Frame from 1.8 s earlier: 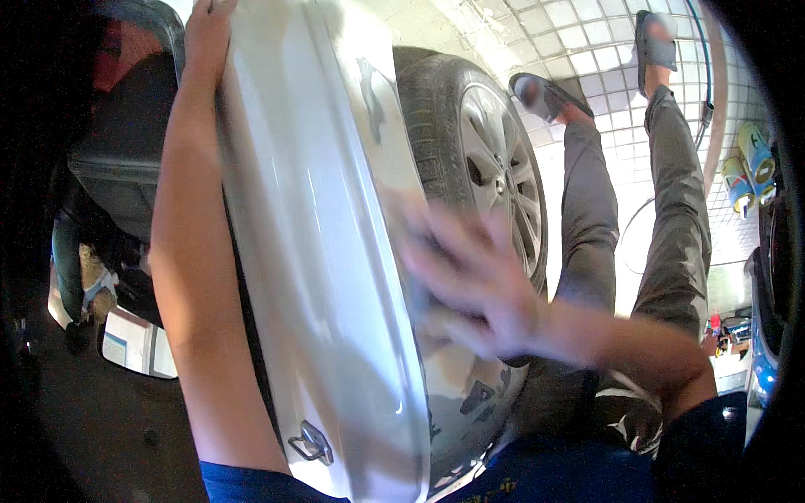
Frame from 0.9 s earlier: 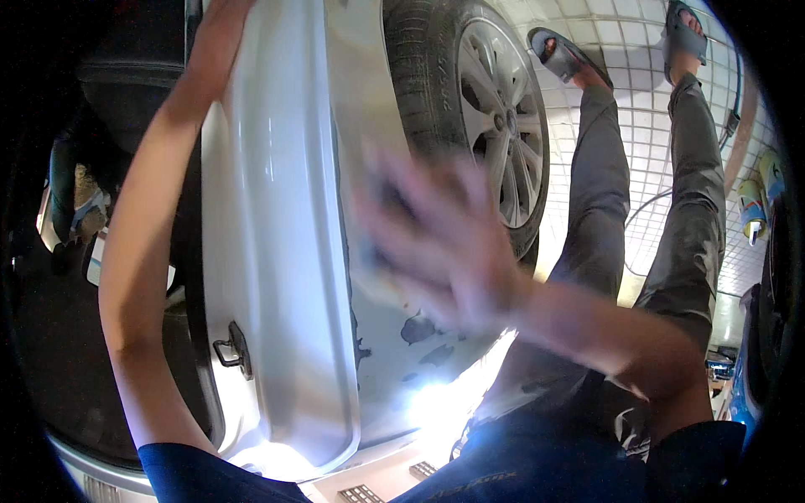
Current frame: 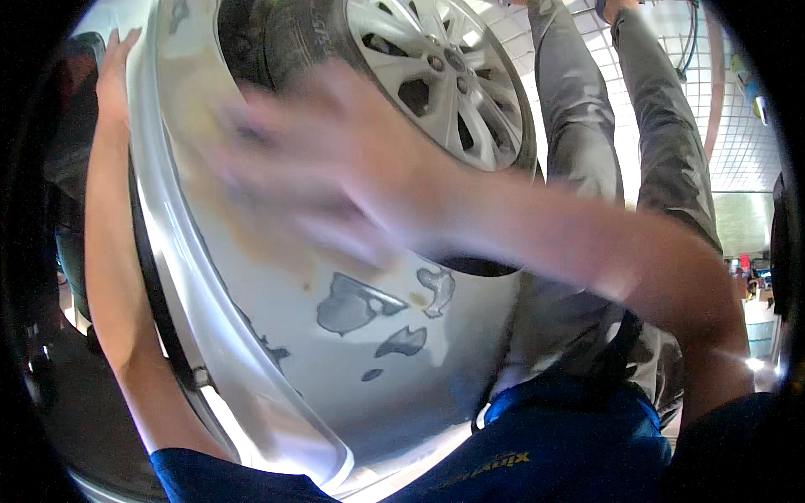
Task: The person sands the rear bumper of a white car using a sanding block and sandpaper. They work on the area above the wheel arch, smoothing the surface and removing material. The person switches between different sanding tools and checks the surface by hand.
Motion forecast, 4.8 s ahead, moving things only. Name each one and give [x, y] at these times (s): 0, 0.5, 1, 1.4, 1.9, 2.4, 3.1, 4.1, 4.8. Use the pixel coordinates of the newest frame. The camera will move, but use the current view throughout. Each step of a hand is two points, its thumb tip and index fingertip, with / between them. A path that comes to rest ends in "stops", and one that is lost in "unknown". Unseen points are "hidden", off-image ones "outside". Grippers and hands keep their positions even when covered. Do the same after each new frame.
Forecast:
yellow sanding block with gray sandpaper: [258, 163] [320, 234] [342, 258] [230, 134] [227, 170] [250, 87] outside [192, 22] [176, 14]
left hand: [132, 39]/[124, 36] [142, 20]/[128, 23] [137, 37]/[140, 12] [142, 36]/[133, 19] [149, 13]/[132, 18] [158, 5]/[133, 9] [146, 26]/[128, 16] [146, 24]/[132, 4] [122, 153]/[119, 130]
right hand: [288, 216]/[228, 159] [334, 259]/[278, 212] [332, 284]/[288, 246] [236, 191]/[195, 141] [238, 214]/[185, 156] [235, 94]/[233, 30] [203, 19]/outside [210, 27]/[170, 9] [191, 51]/[151, 38]

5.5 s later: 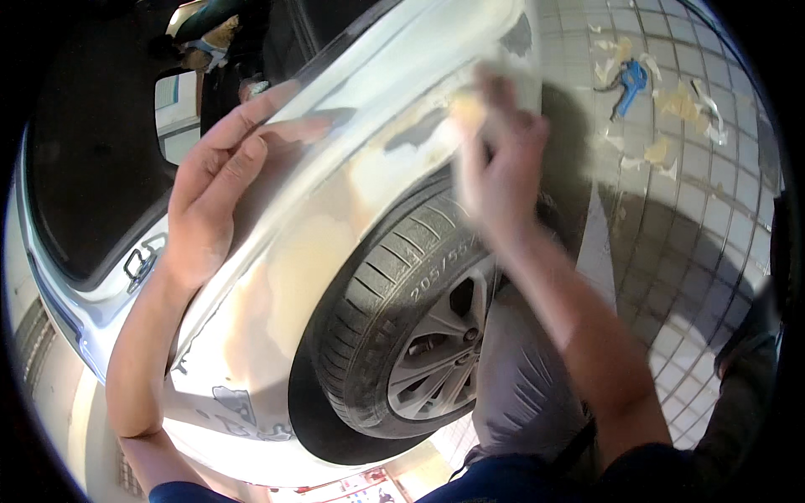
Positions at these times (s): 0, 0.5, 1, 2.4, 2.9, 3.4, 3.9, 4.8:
yellow sanding block with gray sandpaper: [479, 111] [449, 112] [482, 112] [518, 37] [402, 131] [504, 58] [432, 148] [461, 153]
left hand: [258, 139]/[288, 94] [244, 116]/[273, 84] [240, 136]/[249, 79] [280, 154]/[288, 87] [274, 154]/[283, 90] [285, 157]/[298, 85] [296, 183]/[315, 130] [309, 185]/[334, 140]
right hand: [437, 150]/[441, 119] [408, 149]/[423, 101] [434, 132]/[487, 95] [484, 50]/[498, 30] [360, 153]/[372, 91] [461, 77]/[483, 48] [404, 171]/[425, 113] [438, 159]/[457, 116]

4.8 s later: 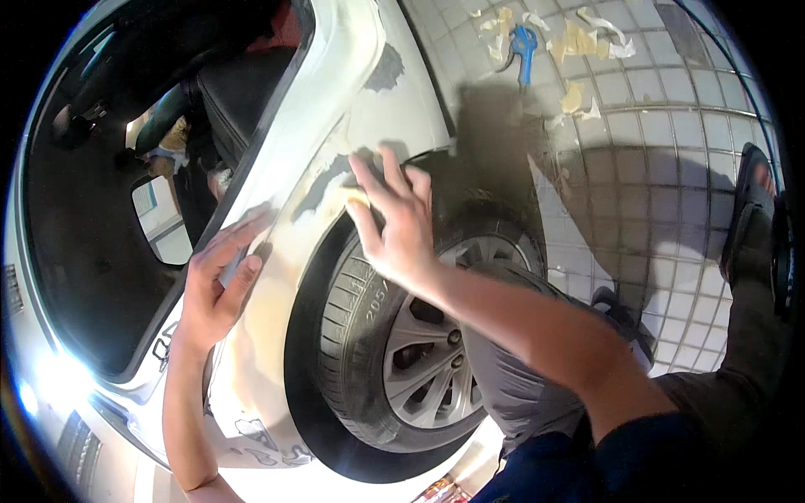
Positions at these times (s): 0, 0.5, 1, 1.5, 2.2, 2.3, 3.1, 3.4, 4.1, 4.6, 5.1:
yellow sanding block with gray sandpaper: [369, 191] [361, 155] [366, 125] [348, 136] [375, 122] [403, 74] [353, 135] [339, 171] [325, 251] [314, 259] [321, 264]
left hand: [256, 260]/[264, 221] [255, 259]/[264, 219] [267, 251]/[274, 211] [258, 250]/[270, 216] [243, 231]/[228, 207] [253, 227]/[235, 198] [277, 185]/[270, 156] [266, 169]/[268, 159] [242, 433]/[230, 400] [245, 428]/[238, 404] [235, 414]/[228, 399]
right hand: [353, 203]/[353, 163] [348, 169]/[347, 127] [349, 139]/[364, 96] [340, 152]/[345, 104] [369, 121]/[376, 80] [389, 97]/[398, 62] [341, 173]/[328, 113] [328, 196]/[319, 145] [307, 287]/[281, 257] [299, 288]/[279, 252] [317, 291]/[304, 254]

